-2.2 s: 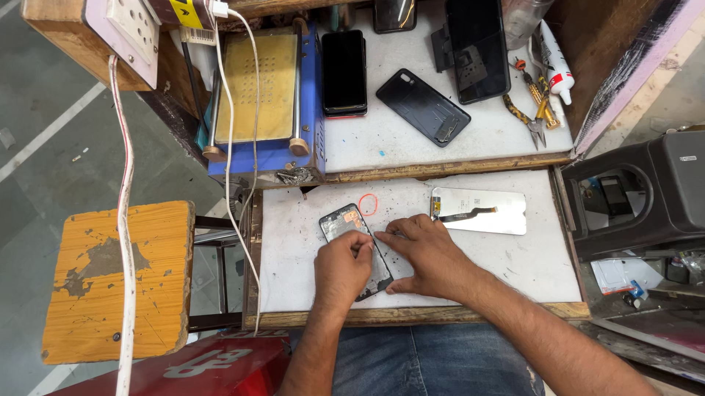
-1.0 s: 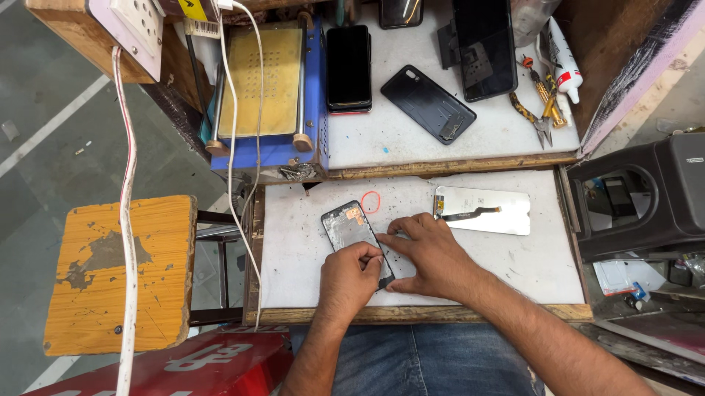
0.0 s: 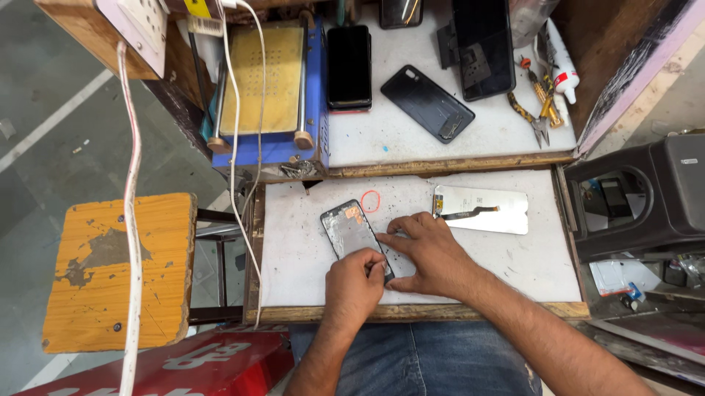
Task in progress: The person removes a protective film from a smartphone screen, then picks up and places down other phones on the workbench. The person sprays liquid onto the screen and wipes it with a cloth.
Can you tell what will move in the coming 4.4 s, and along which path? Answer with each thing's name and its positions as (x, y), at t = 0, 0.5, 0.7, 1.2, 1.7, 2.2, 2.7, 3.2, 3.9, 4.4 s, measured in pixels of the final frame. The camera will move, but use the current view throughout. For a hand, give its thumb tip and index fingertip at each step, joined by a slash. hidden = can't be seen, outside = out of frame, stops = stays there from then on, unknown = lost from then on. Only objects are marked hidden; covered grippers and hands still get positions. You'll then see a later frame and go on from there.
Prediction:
left hand: (383, 263)/(383, 259) (372, 248)/(374, 246) (374, 247)/(375, 245) (381, 261)/(381, 258) (373, 247)/(373, 246) (373, 250)/(375, 249) (372, 247)/(373, 246) (373, 251)/(376, 250) (374, 251)/(376, 252) (372, 248)/(372, 247)

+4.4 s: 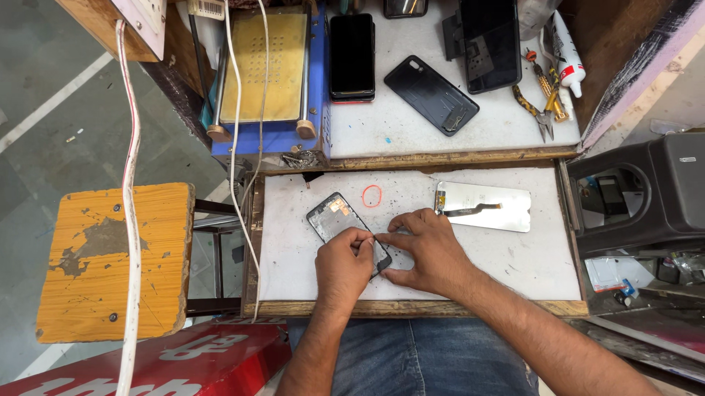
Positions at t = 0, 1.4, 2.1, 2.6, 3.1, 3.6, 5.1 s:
black phone frame with exposed metal interior: (348, 238) (350, 237) (349, 242) (362, 256) (354, 254) (376, 251) (371, 255)
left hand: (371, 241)/(371, 240) (387, 261)/(387, 258) (322, 222)/(316, 221) (361, 239)/(353, 236) (345, 230)/(339, 229) (385, 227)/(374, 224) (381, 245)/(370, 236)
right hand: (389, 277)/(380, 237) (388, 272)/(381, 238) (392, 270)/(387, 244) (394, 253)/(397, 246) (414, 248)/(426, 246) (401, 251)/(396, 241) (403, 257)/(398, 245)

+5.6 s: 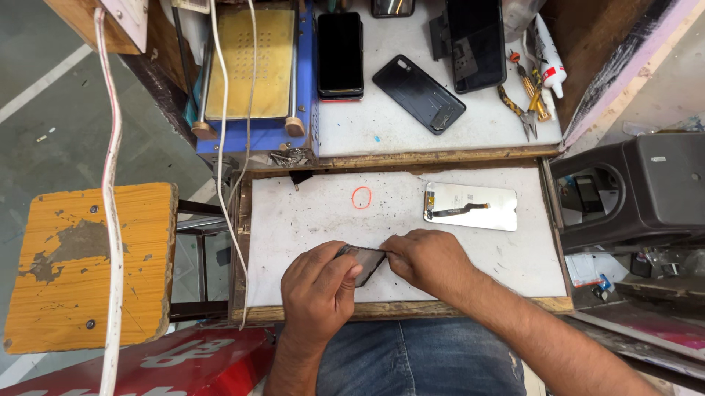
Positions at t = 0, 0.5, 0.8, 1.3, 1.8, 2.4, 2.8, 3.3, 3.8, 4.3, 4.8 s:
black phone frame with exposed metal interior: (352, 265) (344, 265) (337, 261) (339, 260) (331, 254) (345, 251) (350, 251) (347, 248) (342, 247) stops
left hand: (362, 263)/(351, 258) (342, 257)/(335, 253) (327, 246)/(320, 243) (339, 245)/(332, 240) (312, 233)/(309, 232) (330, 228)/(324, 227) (334, 229)/(331, 228) (315, 225)/(310, 222) (382, 254)/(381, 248) stops
right hand: (391, 260)/(389, 249) (388, 256)/(381, 244) (385, 252)/(384, 241) (377, 249)/(380, 241) (393, 247)/(401, 241) (395, 242)/(398, 239) (396, 244)/(399, 239) (412, 239)/(422, 247) (398, 261)/(395, 244) stops

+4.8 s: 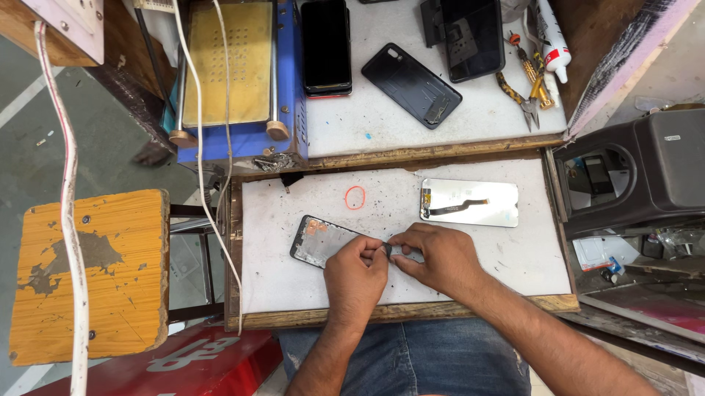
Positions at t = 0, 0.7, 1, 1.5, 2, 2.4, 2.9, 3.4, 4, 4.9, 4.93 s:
left hand: (383, 248)/(382, 248) (383, 247)/(382, 247) (385, 247)/(385, 248) (386, 244)/(385, 245) (386, 244)/(384, 244) (385, 242)/(383, 243) (386, 244)/(386, 242) (353, 235)/(350, 229) (356, 237)/(353, 230) (361, 238)/(356, 223) (361, 238)/(357, 224)
right hand: (395, 261)/(395, 245) (395, 260)/(393, 244) (396, 260)/(394, 243) (398, 257)/(396, 240) (397, 254)/(395, 238) (399, 249)/(396, 237) (403, 248)/(397, 239) (409, 251)/(404, 238) (409, 264)/(413, 254) (396, 248)/(406, 241) (395, 250)/(404, 241)

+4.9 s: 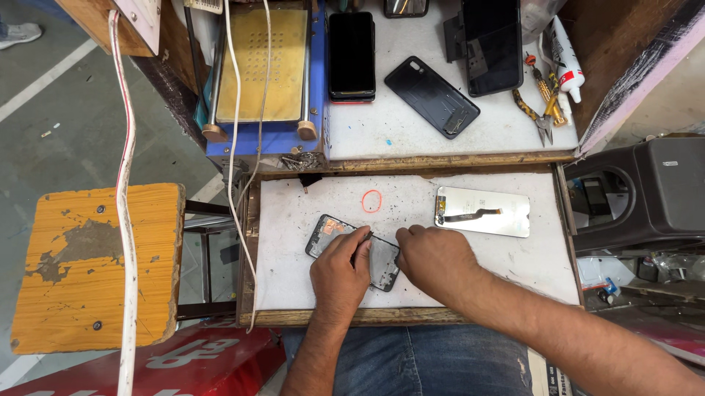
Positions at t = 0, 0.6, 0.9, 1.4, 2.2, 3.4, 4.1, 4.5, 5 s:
left hand: (369, 244)/(366, 229) (368, 242)/(365, 229) (368, 243)/(365, 228) (396, 255)/(396, 248) (395, 258)/(395, 255) (393, 256)/(394, 254) (395, 257)/(395, 255) (397, 258)/(397, 255) (385, 247)/(387, 241)
right hand: (403, 257)/(412, 248) (398, 284)/(400, 270) (389, 336)/(389, 326) (410, 274)/(410, 247) (404, 277)/(406, 253) (403, 276)/(405, 250) (403, 277)/(406, 251) (404, 276)/(406, 250) (400, 260)/(407, 253)

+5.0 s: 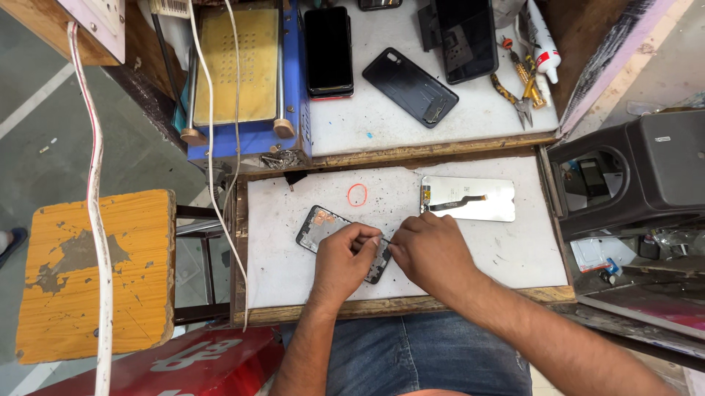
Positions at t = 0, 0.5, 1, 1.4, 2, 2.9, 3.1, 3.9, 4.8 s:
black phone frame with exposed metal interior: (345, 244) (346, 243) (348, 244) (347, 244) (342, 248) (366, 254) (373, 260) (388, 253) (381, 259)
left hand: (377, 239)/(380, 234) (377, 234)/(379, 228) (380, 235)/(381, 224) (376, 232)/(376, 229) (364, 236)/(363, 232) (359, 224)/(354, 228) (378, 248)/(370, 249) (396, 261)/(387, 260) (385, 248)/(375, 250)
right hand: (393, 251)/(400, 244) (395, 253)/(401, 243) (406, 290)/(400, 280) (379, 290)/(390, 233) (390, 228)/(394, 220) (396, 224)/(399, 216) (404, 234)/(407, 225) (410, 232)/(424, 233) (430, 260)/(433, 259)

